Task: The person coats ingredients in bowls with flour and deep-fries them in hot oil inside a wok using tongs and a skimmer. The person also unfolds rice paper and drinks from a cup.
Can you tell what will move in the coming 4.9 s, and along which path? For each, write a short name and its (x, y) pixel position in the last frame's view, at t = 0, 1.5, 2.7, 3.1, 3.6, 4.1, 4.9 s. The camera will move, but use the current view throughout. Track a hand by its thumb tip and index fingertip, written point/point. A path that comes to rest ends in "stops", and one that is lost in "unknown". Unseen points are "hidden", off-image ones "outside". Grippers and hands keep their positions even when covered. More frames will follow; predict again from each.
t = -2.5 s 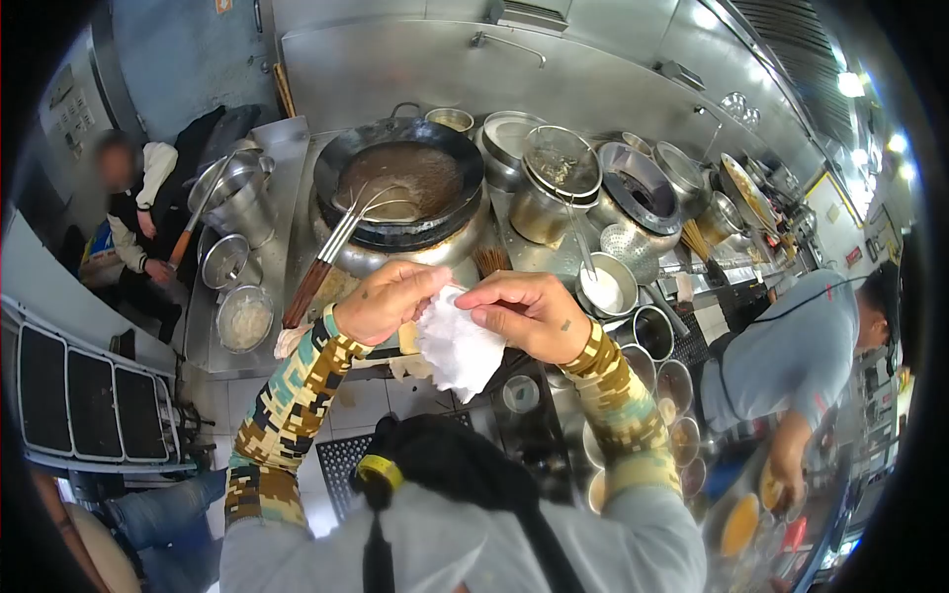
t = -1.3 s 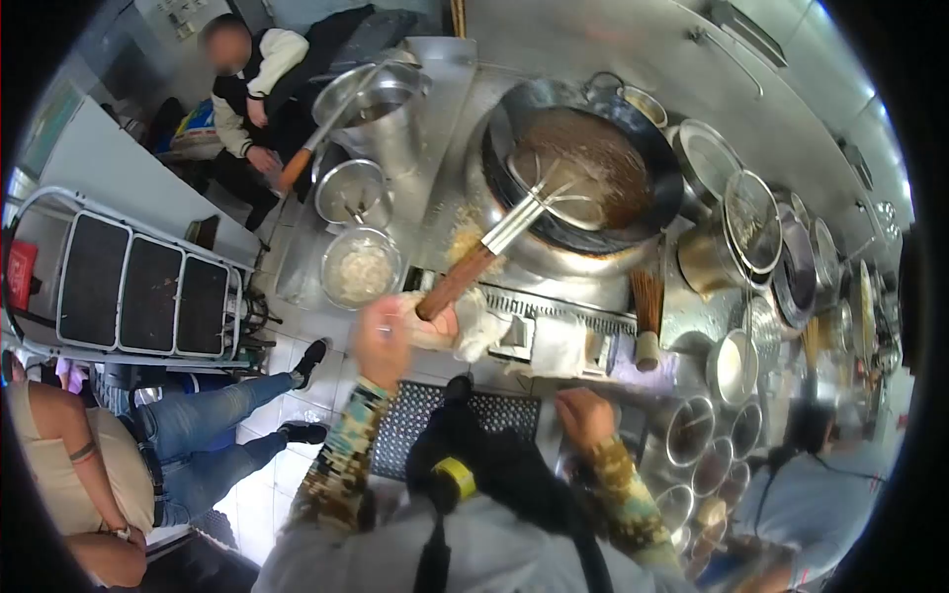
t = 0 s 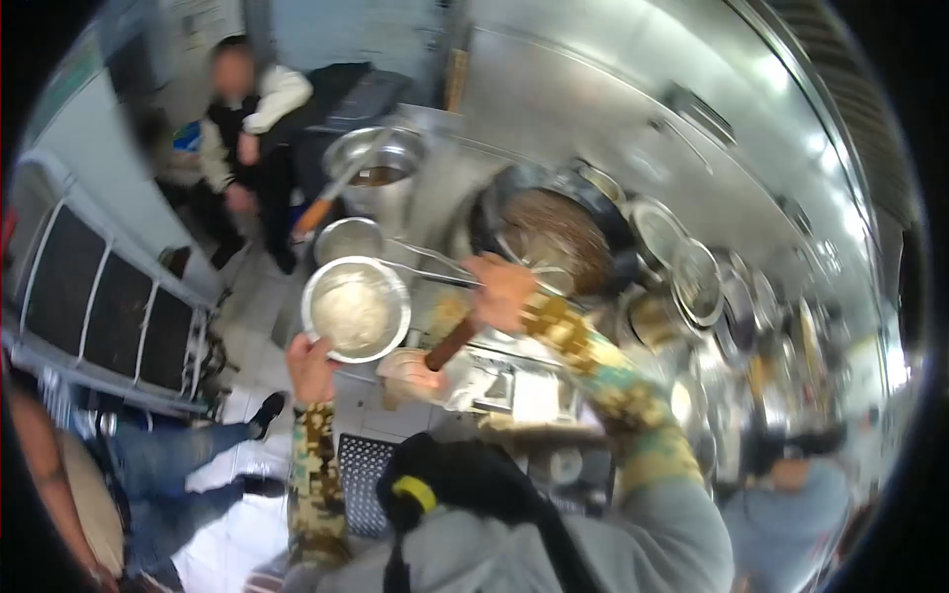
steel batter bowl: (356, 308) (485, 211) (498, 216) (513, 219) (488, 218) (518, 210) (506, 210)
metal tongs: (434, 264) (630, 168) (599, 180) (570, 190) (598, 190) (554, 200) (569, 205)
left hand: (327, 339)/(327, 335) (462, 224)/(454, 229) (474, 221)/(464, 230) (490, 223)/(480, 230) (467, 219)/(459, 227) (494, 214)/(486, 225) (484, 213)/(478, 225)
right hand: (465, 286)/(466, 266) (662, 190)/(661, 187) (621, 198)/(630, 193) (599, 203)/(606, 198) (625, 204)/(629, 201) (589, 211)/(599, 209) (597, 224)/(603, 220)

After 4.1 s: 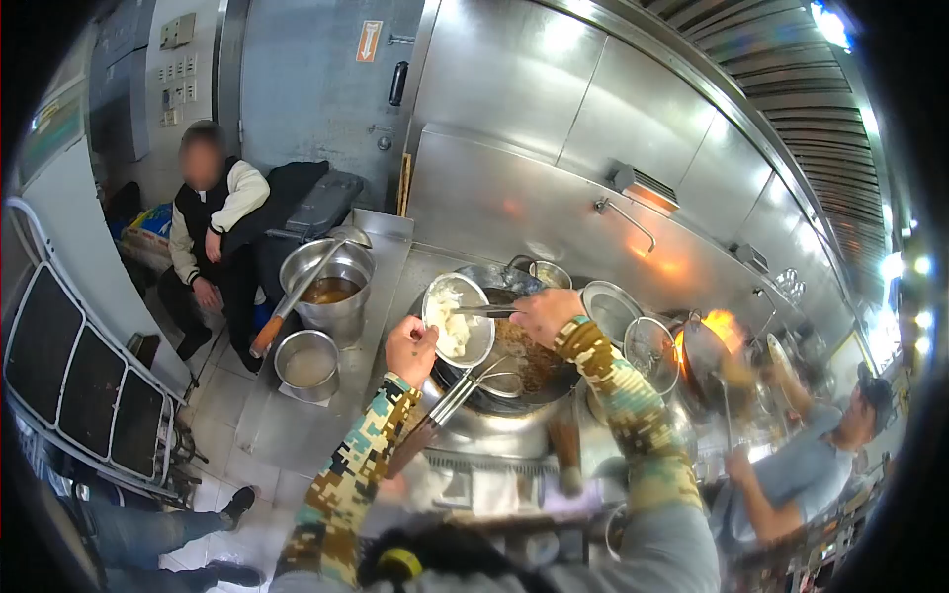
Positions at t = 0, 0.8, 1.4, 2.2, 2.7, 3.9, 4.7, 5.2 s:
steel batter bowl: (458, 320) (446, 321) (454, 321) (467, 335) (423, 332) (447, 326) (476, 315) (432, 326)
metal tongs: (486, 311) (501, 314) (479, 318) (484, 322) (528, 310) (520, 321) (509, 323) (562, 337)
left hand: (433, 329)/(426, 340) (424, 328)/(419, 339) (431, 330)/(425, 341) (434, 340)/(424, 346) (401, 337)/(394, 346) (421, 334)/(415, 344) (453, 322)/(442, 330) (407, 330)/(401, 338)
right hand: (519, 319)/(530, 315) (528, 330)/(536, 324) (512, 331)/(523, 323) (517, 327)/(522, 318) (550, 321)/(556, 320) (553, 331)/(561, 329) (539, 337)/(551, 326) (580, 322)/(592, 321)

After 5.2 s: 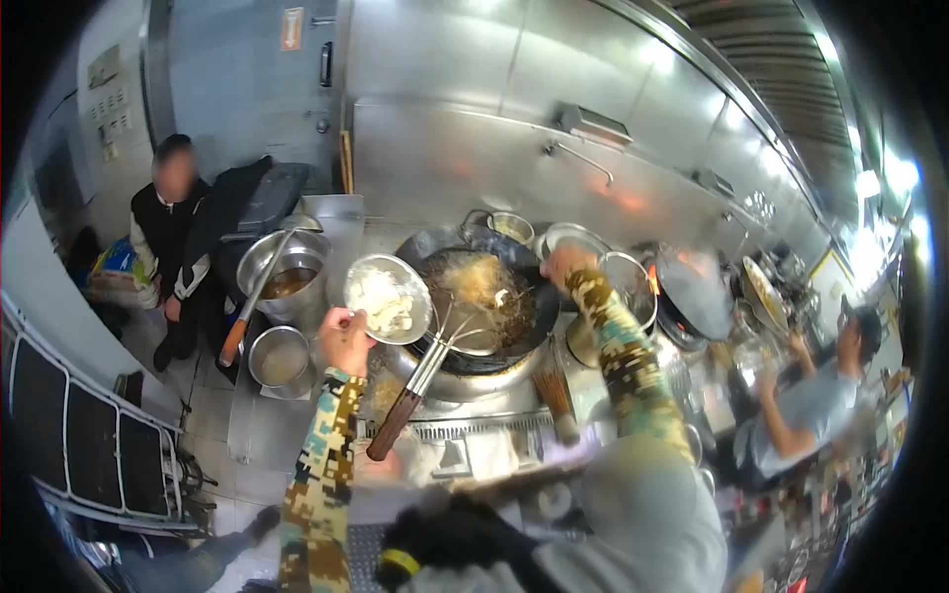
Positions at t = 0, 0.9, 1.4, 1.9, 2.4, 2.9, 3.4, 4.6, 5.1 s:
steel batter bowl: (387, 299) (410, 295) (426, 283) (430, 285) (422, 291) (403, 288) (438, 270) (448, 281) (422, 294)
metal tongs: (526, 286) (510, 285) (497, 254) (504, 247) (486, 268) (502, 267) (469, 286) (499, 256) (526, 228)
left hand: (363, 308)/(358, 318) (385, 304)/(380, 317) (401, 292)/(396, 306) (407, 297)/(401, 310) (403, 303)/(398, 316) (383, 301)/(380, 312) (411, 291)/(403, 303) (422, 294)/(415, 305) (398, 304)/(393, 315)
right hand: (542, 268)/(556, 265) (525, 287)/(539, 284) (535, 265)/(546, 266) (536, 258)/(552, 256) (513, 274)/(526, 271) (526, 274)/(538, 275) (504, 296)/(517, 289) (525, 268)/(536, 259) (554, 240)/(561, 239)

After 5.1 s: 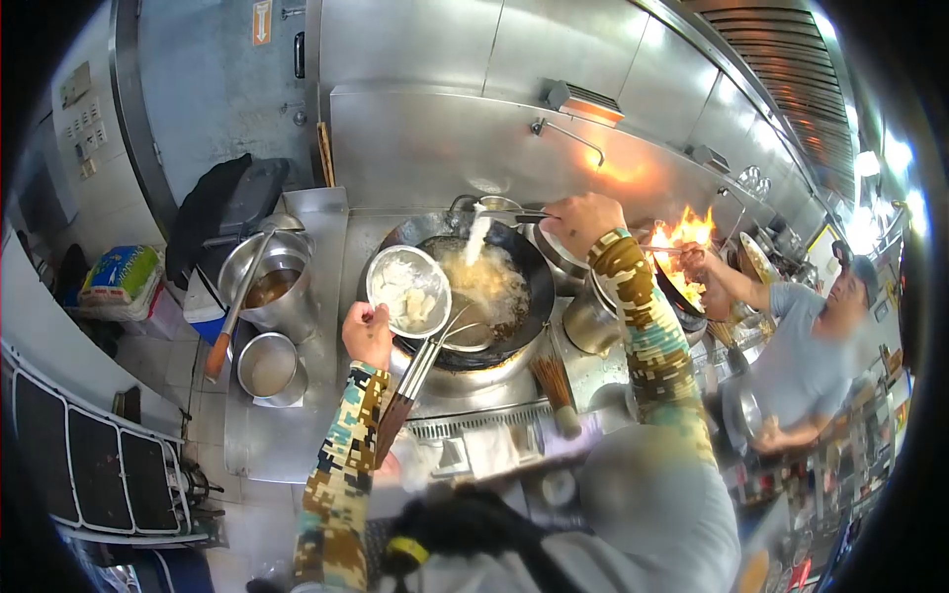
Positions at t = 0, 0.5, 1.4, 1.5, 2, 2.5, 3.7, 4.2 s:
steel batter bowl: (408, 292) (420, 276) (244, 420) (232, 462) (240, 496) (237, 461) (624, 576) hidden
metal tongs: (515, 216) (486, 259) (456, 218) (425, 200) (342, 337) (360, 253) (664, 592) outside
left hand: (383, 304)/(379, 317) (393, 295)/(386, 308) (232, 462)/(235, 474) (226, 501)/(231, 514) (237, 534)/(244, 543) (229, 500)/(234, 509) (612, 563)/(604, 560) outside
right hand: (546, 229)/(553, 228) (518, 272)/(532, 264) (471, 221)/(483, 218) (447, 209)/(459, 205) (348, 332)/(349, 328) (372, 258)/(383, 247) outside unknown

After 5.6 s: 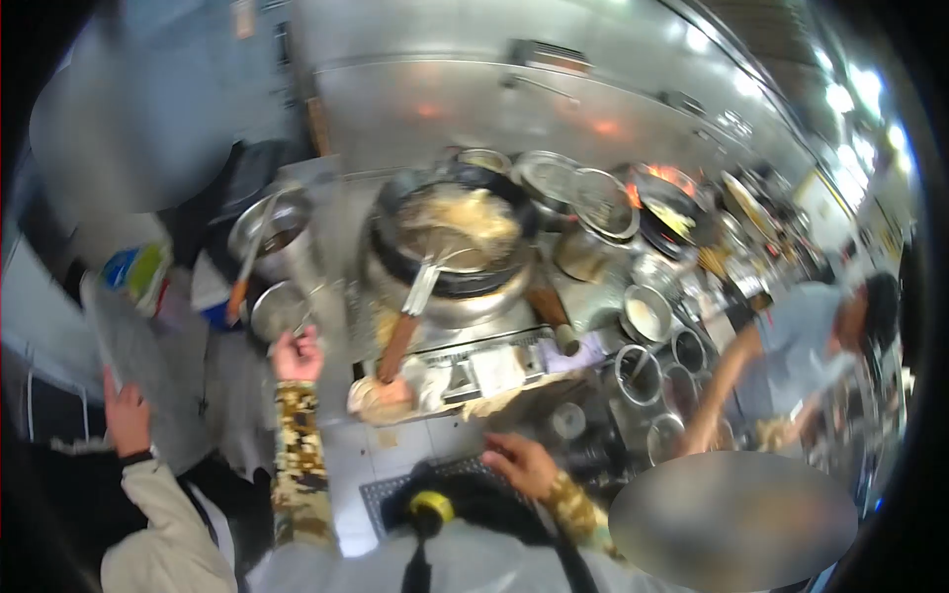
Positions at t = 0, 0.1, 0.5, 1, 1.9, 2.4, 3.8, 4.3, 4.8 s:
wooden-handled skimmer: (424, 283) (424, 283) (424, 283) (424, 283) (424, 283) (424, 283) (430, 279) (451, 243) (453, 224)
metal-handled mesh strainer: (603, 202) (603, 202) (603, 202) (535, 140) (396, 103) (607, 174) (623, 206) (619, 206) (588, 191)
left hand: (285, 330)/(302, 328) (277, 321)/(297, 318) (301, 375)/(316, 371) (373, 446)/(374, 446) (391, 494)/(388, 494) (482, 418)/(472, 404) (399, 359)/(396, 315) (408, 297)/(408, 272) (425, 277)/(423, 275)
right hand: (490, 462)/(492, 442) (496, 443)/(497, 427) (666, 296)/(668, 292) (584, 234)/(578, 216) (462, 120)/(463, 112) (653, 258)/(654, 260) (516, 419)/(520, 420) (643, 301)/(653, 288) (595, 299)/(597, 285)

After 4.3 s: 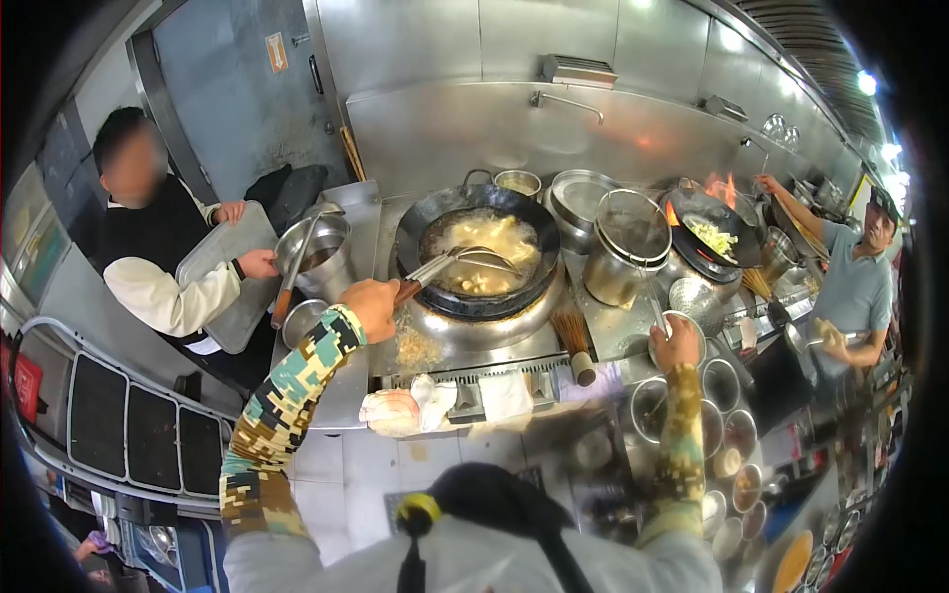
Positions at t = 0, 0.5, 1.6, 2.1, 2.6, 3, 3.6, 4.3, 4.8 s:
wooden-handled skimmer: (434, 268) (445, 249) (465, 283) (419, 287) (402, 293) (410, 269) (426, 281) (472, 281) (451, 279)
metal-handled mesh strainer: (633, 224) (605, 209) (630, 222) stops
long steel ladle: (300, 255) (300, 255) (300, 255) (300, 255) (303, 237) (451, 237) (456, 285) outside outside
left hand: (387, 319)/(390, 296) (415, 300)/(416, 299) (437, 327)/(443, 329) (385, 346)/(396, 339) (373, 350)/(383, 344) (387, 316)/(392, 312) (415, 329)/(417, 327) (459, 326)/(463, 322) (441, 332)/(424, 331)
right hand: (655, 330)/(668, 315) (599, 327)/(606, 311) (631, 303)/(625, 298) (336, 308)/(339, 301) (272, 271)/(275, 273) (408, 315)/(432, 276) (460, 309)/(452, 312) outside outside

